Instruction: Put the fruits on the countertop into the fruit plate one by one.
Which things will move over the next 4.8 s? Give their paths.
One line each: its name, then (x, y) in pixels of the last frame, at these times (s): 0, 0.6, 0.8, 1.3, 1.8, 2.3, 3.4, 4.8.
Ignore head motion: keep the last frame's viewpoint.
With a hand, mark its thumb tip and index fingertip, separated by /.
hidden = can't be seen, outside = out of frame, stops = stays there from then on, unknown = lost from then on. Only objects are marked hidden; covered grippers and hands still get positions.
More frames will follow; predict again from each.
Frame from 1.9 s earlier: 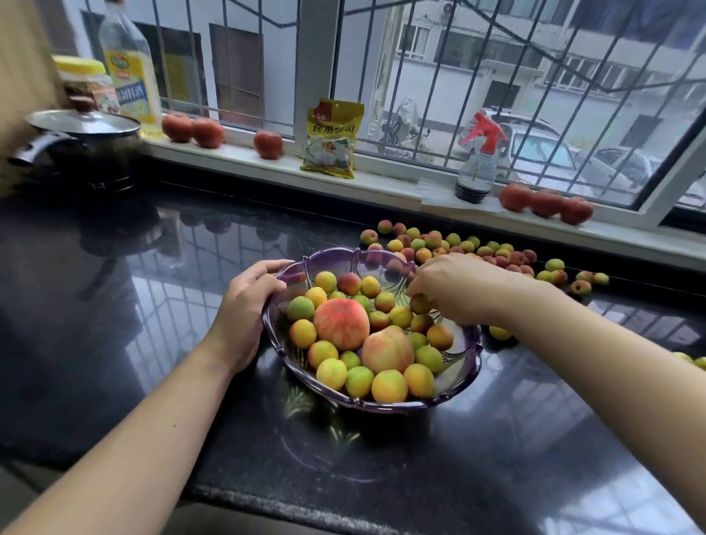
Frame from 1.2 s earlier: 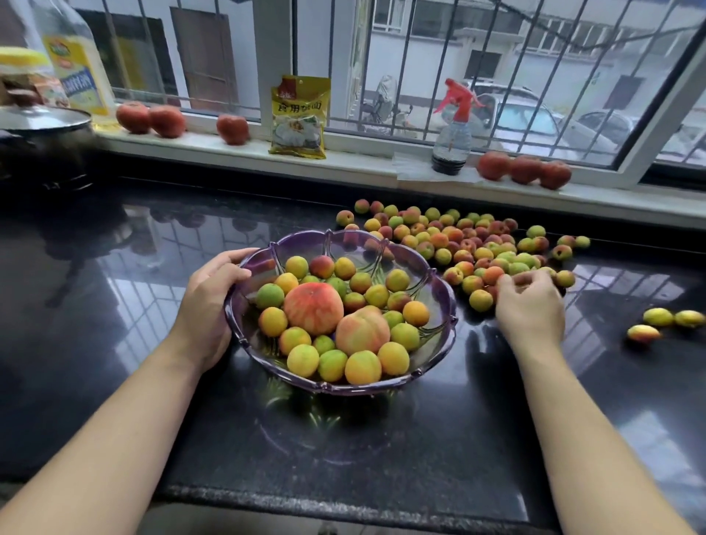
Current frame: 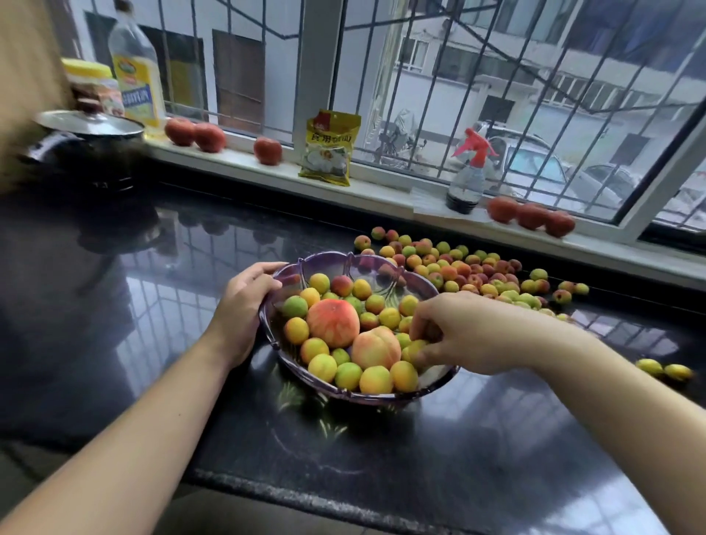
purple fruit bowl: (360, 328) (360, 328) (361, 327) (360, 328) (357, 328) (356, 329) (363, 329) (309, 315)
yellow-green apricot: (418, 353) (427, 365) (430, 362) (371, 293) stops
small orange apricot: hidden hidden hidden hidden hidden (511, 291) (393, 297) (351, 278)
left hand: (277, 284)/(294, 269) (279, 284)/(294, 270) (279, 284)/(294, 269) (278, 284)/(293, 268) (277, 285)/(292, 269) (275, 284)/(292, 271) (278, 284)/(292, 272) (253, 237)/(287, 229)
right hand: (414, 352)/(410, 336) (418, 359)/(414, 357) (424, 359)/(409, 347) (481, 263)/(476, 263) (495, 309)/(502, 295) (514, 290)/(515, 274) (399, 289)/(386, 292) (364, 213)/(362, 221)

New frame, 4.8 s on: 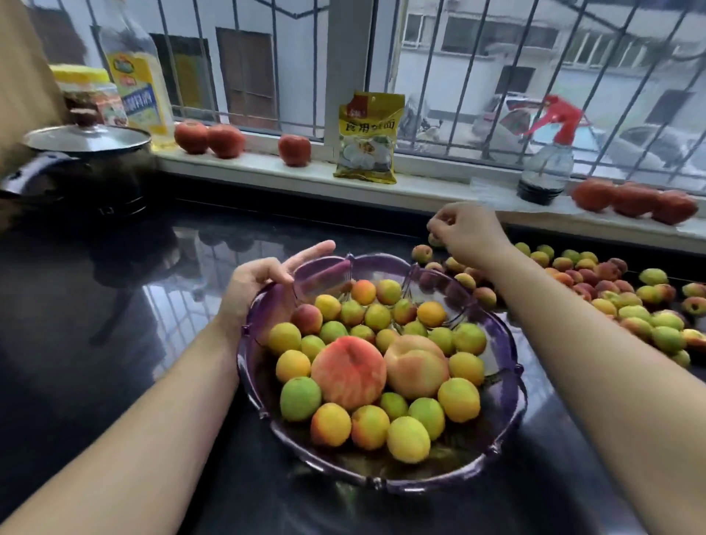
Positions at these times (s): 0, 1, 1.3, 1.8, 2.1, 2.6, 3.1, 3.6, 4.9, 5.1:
purple fruit bowl: (381, 372) (391, 367) (393, 365) (392, 368) (393, 376) (394, 377) (393, 367) (396, 363) (388, 374) (389, 378)
green apricot with red blush: (436, 238) (337, 273) (338, 283) stops
red and yellow-green apricot: (422, 254) (422, 254) (422, 254) (422, 254) (422, 254) (403, 248) (383, 243) hidden (307, 290) (307, 290)
left hand: (300, 274)/(336, 250) (304, 268)/(349, 253) (304, 274)/(346, 254) (302, 275)/(345, 253) (303, 279)/(344, 254) (305, 281)/(345, 255) (303, 259)/(342, 253) (302, 257)/(339, 257) (300, 246)/(342, 252) (301, 246)/(342, 254)
right hand: (430, 219)/(427, 230) (338, 288)/(326, 262) (347, 293)/(329, 278) (416, 224)/(391, 214) (449, 231)/(438, 222) (430, 243)/(416, 234) (377, 252)/(357, 231) (321, 292)/(299, 286) (448, 245)/(442, 245) (434, 238)/(439, 236)

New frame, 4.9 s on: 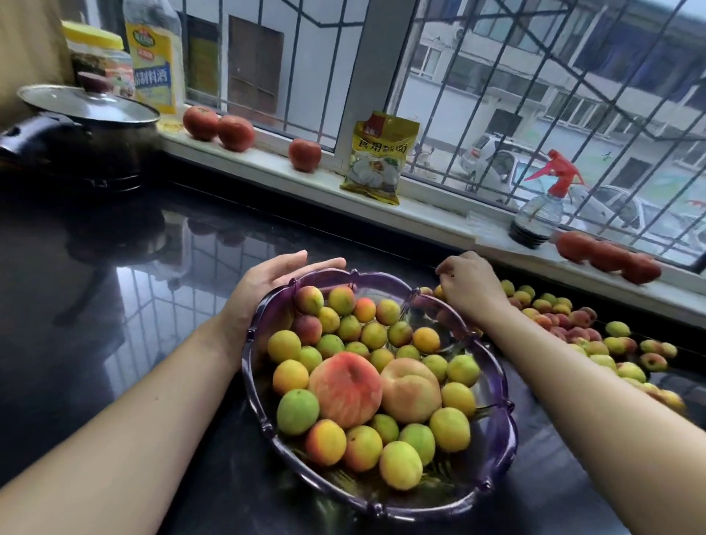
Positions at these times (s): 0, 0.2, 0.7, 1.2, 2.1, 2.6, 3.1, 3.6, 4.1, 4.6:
small yellow apricot with blush: hidden hidden hidden (428, 293) (418, 314) stops
yellow-orange apricot: hidden hidden hidden hidden hidden hidden hidden hidden (380, 271) (288, 307)
left hand: (309, 255)/(346, 266) (310, 255)/(346, 268) (309, 257)/(345, 266) (312, 262)/(345, 267) (307, 281)/(343, 266) (305, 288)/(345, 270) (307, 285)/(346, 268) (306, 286)/(344, 268) (305, 271)/(343, 267) (305, 255)/(327, 290)
right hand: (444, 273)/(437, 272) (430, 264)/(433, 262) (429, 272)/(420, 260) (417, 298)/(414, 282) (495, 277)/(477, 271) (414, 288)/(411, 283) (434, 271)/(425, 261) (388, 304)/(376, 300) (377, 281)/(363, 246) (290, 296)/(281, 276)

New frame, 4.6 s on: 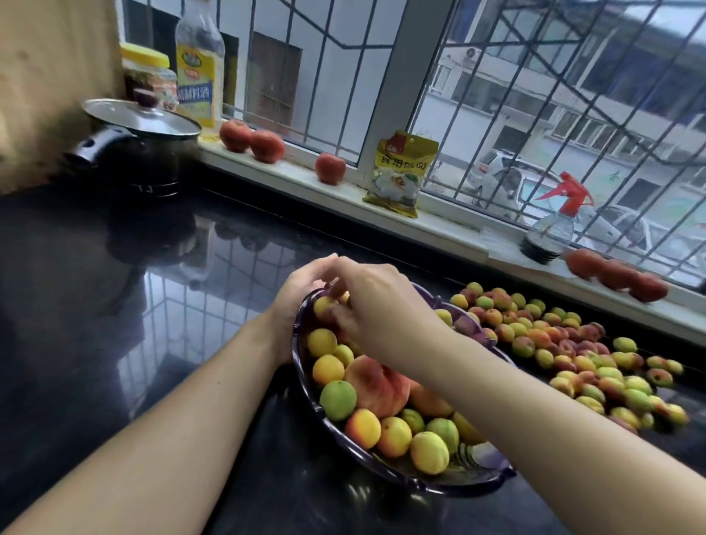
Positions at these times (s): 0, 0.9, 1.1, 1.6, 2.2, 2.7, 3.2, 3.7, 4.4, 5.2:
purple fruit bowl: (405, 388) (387, 381) (387, 381) (404, 379) (411, 378) (407, 380) (395, 382) (397, 382) (398, 381) (386, 368)
yellow-orange apricot: (325, 308) (326, 326) stops
large yellow apricot: hidden hidden hidden (382, 312) (317, 349) (310, 365) stops
red and yellow apricot: hidden hidden hidden hidden hidden hidden hidden (503, 301) (389, 452) (465, 466)
left hand: (339, 261)/(361, 294) (339, 279)/(369, 277) (339, 278)/(369, 277) (345, 283)/(370, 277) (345, 282)/(371, 278) (347, 283)/(372, 279) (341, 283)/(373, 278) (338, 283)/(368, 279) (337, 284)/(365, 280) (334, 291)/(360, 280)
right hand: (330, 297)/(321, 280) (483, 337)/(491, 318) (479, 340)/(490, 321) (388, 319)/(379, 302) (312, 338)/(312, 336) (481, 288)/(466, 282) (459, 330)/(471, 302) (499, 299)/(503, 287) (400, 456)/(376, 431) (585, 392)/(579, 380)

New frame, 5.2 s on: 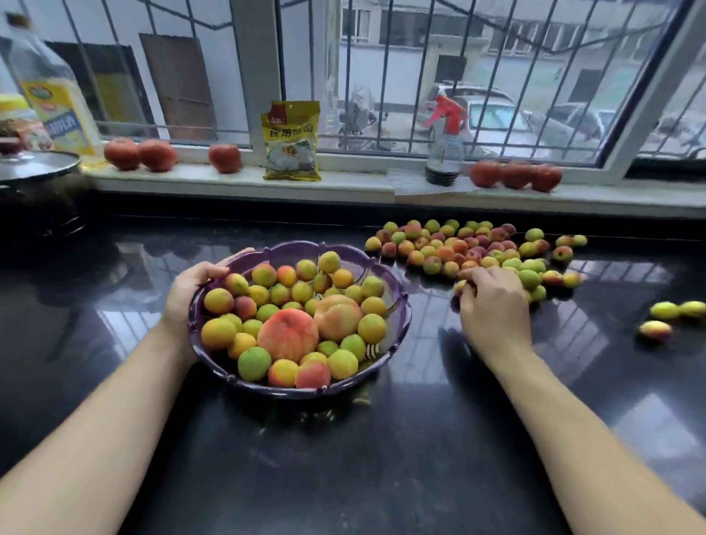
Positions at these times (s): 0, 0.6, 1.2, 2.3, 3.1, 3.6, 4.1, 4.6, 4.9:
purple fruit bowl: (300, 319) (318, 319) (321, 322) (318, 321) (312, 321) (316, 321) stops
yellow-green apricot: hidden hidden (401, 304) (396, 334) stops
large green and red apricot: hidden hidden hidden hidden hidden (467, 286) (430, 316) (381, 354) (391, 352)
left hand: (225, 269)/(255, 252) (221, 285)/(242, 269) stops
right hand: (470, 284)/(467, 276) (459, 281)/(465, 259) (401, 316)/(387, 294) (412, 274)/(414, 279) (508, 308)/(516, 293) (466, 285)/(458, 266) (366, 337)/(384, 327) (358, 346)/(389, 333) (466, 249)/(466, 262)

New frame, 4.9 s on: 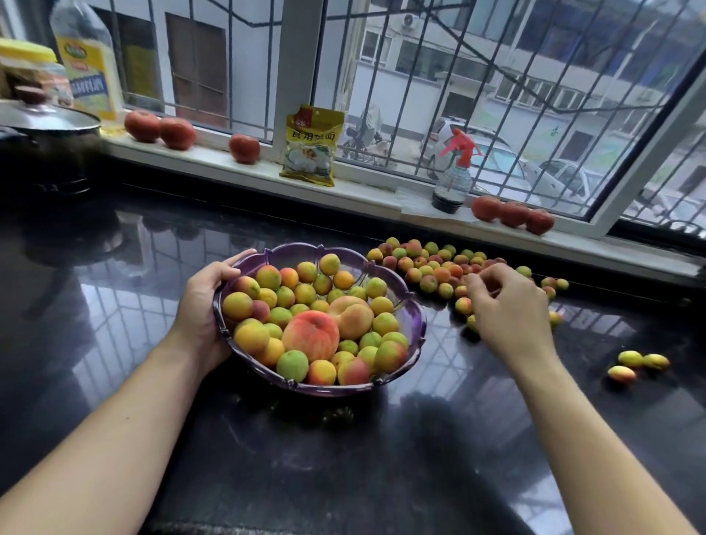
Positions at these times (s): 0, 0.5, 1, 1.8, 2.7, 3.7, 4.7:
olive and red apricot: (473, 323) (473, 323) (478, 311) (406, 318) (404, 322) stops
right hand: (471, 272)/(470, 284) (472, 326)/(479, 310) (472, 313)/(476, 295) (402, 317)/(384, 302) (398, 318)/(387, 311) (449, 300)/(453, 284) (389, 295)/(399, 296)

